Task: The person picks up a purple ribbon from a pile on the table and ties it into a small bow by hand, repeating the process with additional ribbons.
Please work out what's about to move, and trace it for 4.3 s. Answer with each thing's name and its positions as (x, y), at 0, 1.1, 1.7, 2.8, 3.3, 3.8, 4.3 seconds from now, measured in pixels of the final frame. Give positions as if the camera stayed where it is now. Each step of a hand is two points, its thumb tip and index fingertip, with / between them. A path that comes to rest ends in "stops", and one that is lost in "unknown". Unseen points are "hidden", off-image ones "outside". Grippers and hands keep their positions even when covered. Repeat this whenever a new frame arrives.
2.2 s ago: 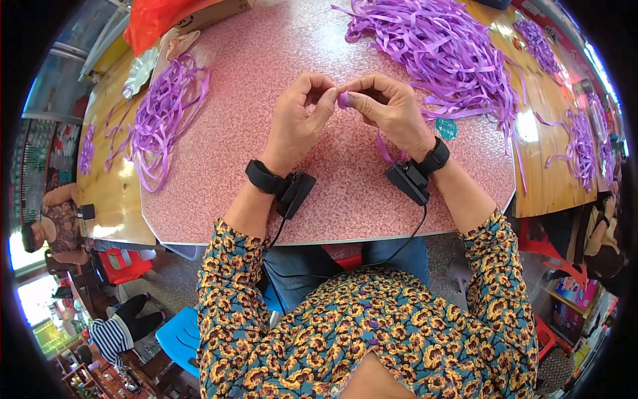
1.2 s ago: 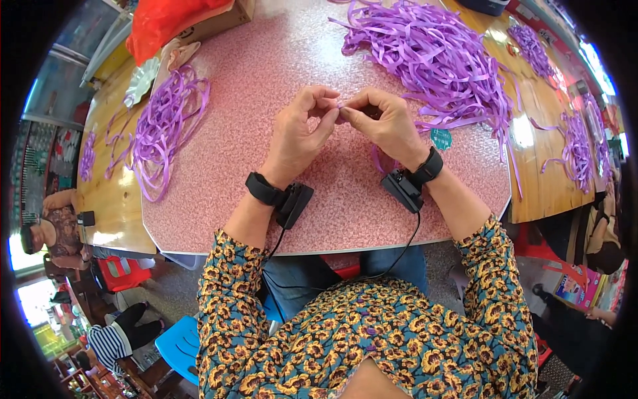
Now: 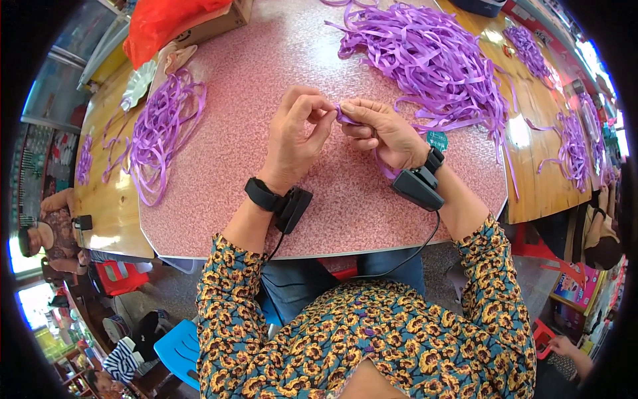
purple satin ribbon: (382, 165) (386, 165) (393, 157) (384, 164) (384, 165) (390, 159) (390, 160)
left hand: (333, 114)/(329, 107) (330, 113)/(327, 108) (333, 115)/(333, 113) (337, 122)/(335, 116) stops

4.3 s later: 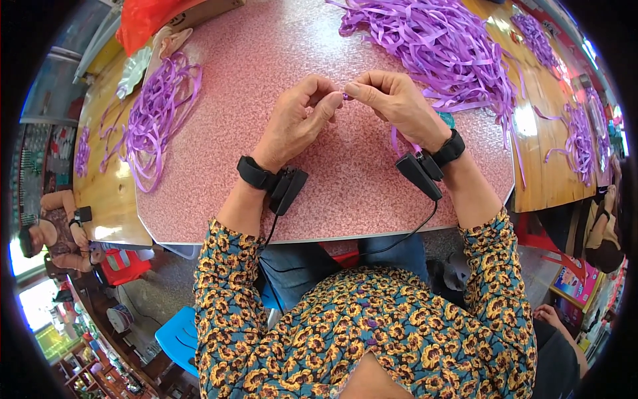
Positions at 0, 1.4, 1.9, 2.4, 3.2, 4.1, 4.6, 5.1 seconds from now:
purple satin ribbon: (394, 140) (369, 152) (383, 150) (385, 150) (403, 152) (381, 138) (402, 141) (403, 145)
left hand: (340, 97)/(339, 94) (335, 100)/(332, 94) (334, 96)/(332, 94) (332, 94)/(330, 93) (330, 92)/(328, 92) (338, 99)/(333, 93) (310, 81)/(319, 94) (325, 90)/(324, 90)
right hand: (349, 88)/(348, 99) (351, 95)/(346, 94) (351, 89)/(345, 88) (345, 91)/(341, 90) (344, 92)/(339, 88) (344, 91)/(345, 101) (348, 85)/(352, 94) (347, 87)/(352, 95)

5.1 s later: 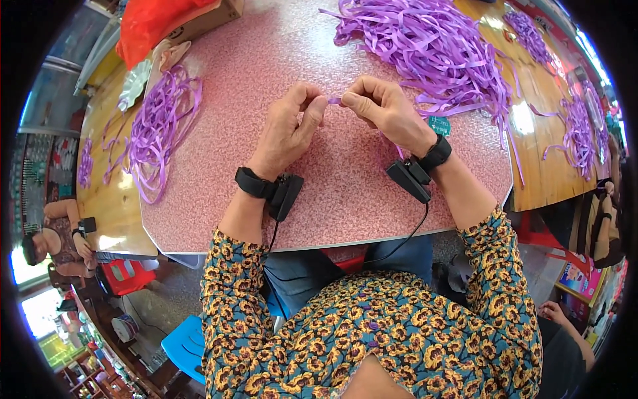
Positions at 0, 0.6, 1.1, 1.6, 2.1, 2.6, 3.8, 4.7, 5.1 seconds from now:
purple satin ribbon: (400, 152) (401, 155) (399, 156) (360, 157) (366, 156) (370, 155) (364, 159) (358, 166) (357, 145)
left hand: (322, 101)/(322, 101) (318, 106)/(316, 108) (319, 102)/(321, 108) (319, 106)/(322, 111) (323, 99)/(329, 103) (322, 107)/(322, 109) (322, 106)/(322, 102) (283, 78)/(293, 77) (281, 76)/(285, 67)
right hand: (343, 97)/(349, 104) (341, 101)/(346, 108) (341, 101)/(337, 99) (334, 111)/(331, 102) (339, 104)/(335, 95) (335, 112)/(333, 104) (333, 104)/(327, 108) (434, 68)/(426, 60) (421, 116)/(419, 106)

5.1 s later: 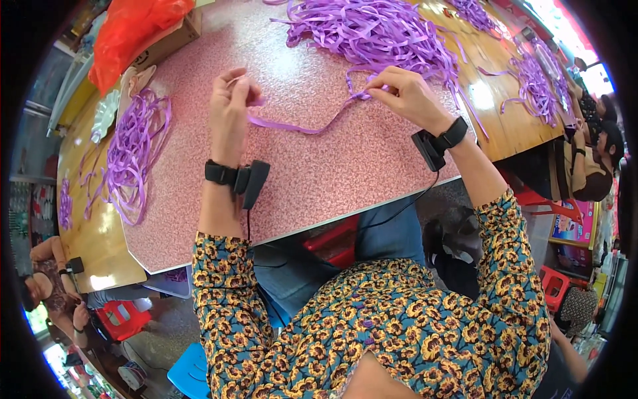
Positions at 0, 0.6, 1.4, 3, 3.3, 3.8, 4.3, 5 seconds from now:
purple satin ribbon: (321, 130) (333, 110) (371, 152) (312, 127) (330, 132) (325, 136) (315, 147) (320, 145)
left hand: (243, 78)/(245, 71) (323, 108)/(327, 95) (344, 146)/(347, 132) (340, 200)/(354, 189) (434, 173)/(444, 162) (419, 140)/(432, 147) (415, 147)/(429, 148) (414, 153)/(419, 143)
right hand: (375, 93)/(372, 85) (356, 93)/(360, 89) (352, 134)/(350, 140) (448, 119)/(441, 117) (442, 154)/(448, 144) (437, 161)/(448, 143) (426, 165)/(436, 152) (431, 159)/(435, 148)

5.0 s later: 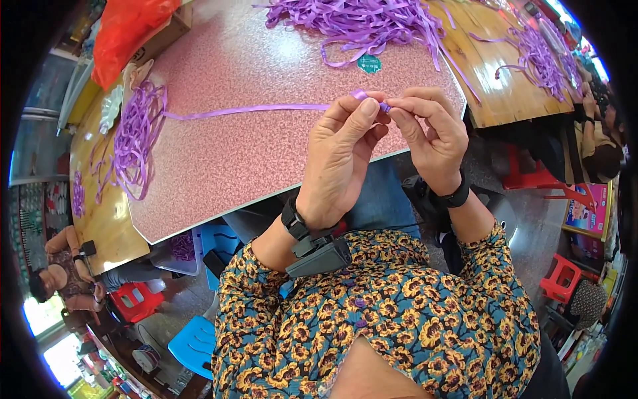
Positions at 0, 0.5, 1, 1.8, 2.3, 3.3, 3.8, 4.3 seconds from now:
purple satin ribbon: (274, 107) (275, 106) (275, 105) (276, 105) (276, 106) (256, 102) (277, 102) (291, 71)
left hand: (368, 105)/(374, 96) (367, 109)/(360, 101) (353, 105)/(353, 101) (351, 107)/(355, 101) (352, 107)/(359, 105) (279, 76)/(291, 73) (299, 88)/(316, 71) (231, 77)/(240, 68)
right hand: (395, 113)/(395, 101) (386, 115)/(386, 107) (386, 119)/(387, 99) (370, 118)/(378, 104) (370, 126)/(375, 97) (421, 126)/(417, 116) (441, 110)/(431, 96) (503, 100)/(488, 84)

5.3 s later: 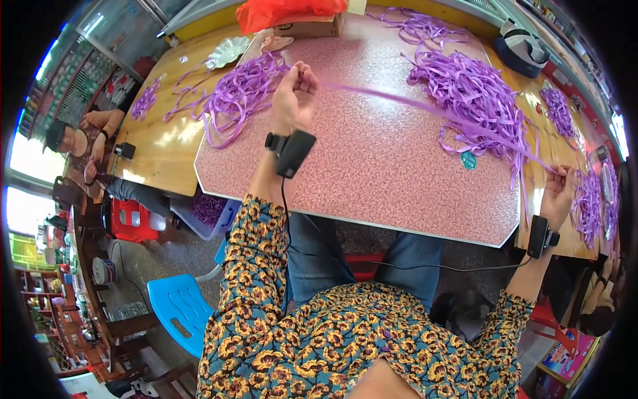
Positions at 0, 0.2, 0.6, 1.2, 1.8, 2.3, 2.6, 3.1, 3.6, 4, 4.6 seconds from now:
purple satin ribbon: (434, 110) (438, 154) (413, 173) (410, 178) (409, 178) (409, 179) (408, 179) (404, 176) (408, 171) stops
left hand: (291, 69)/(299, 66) (347, 71)/(354, 69) (413, 116)/(416, 113) (412, 134)/(412, 130) (413, 135)/(414, 133) (416, 142)/(419, 143) (417, 141)/(418, 143) (418, 137)/(418, 139) (420, 144)/(417, 136) (419, 144)/(419, 134) (415, 138)/(416, 130)
right hand: (572, 173)/(567, 168) (543, 136)/(545, 126) (427, 121)/(424, 111) (419, 137)/(415, 122) (429, 130)/(420, 129) (431, 129)/(423, 134) (433, 128)/(424, 132) (428, 132)/(427, 130) (425, 136)/(430, 131) (425, 138)/(428, 133) (428, 134)/(424, 126)

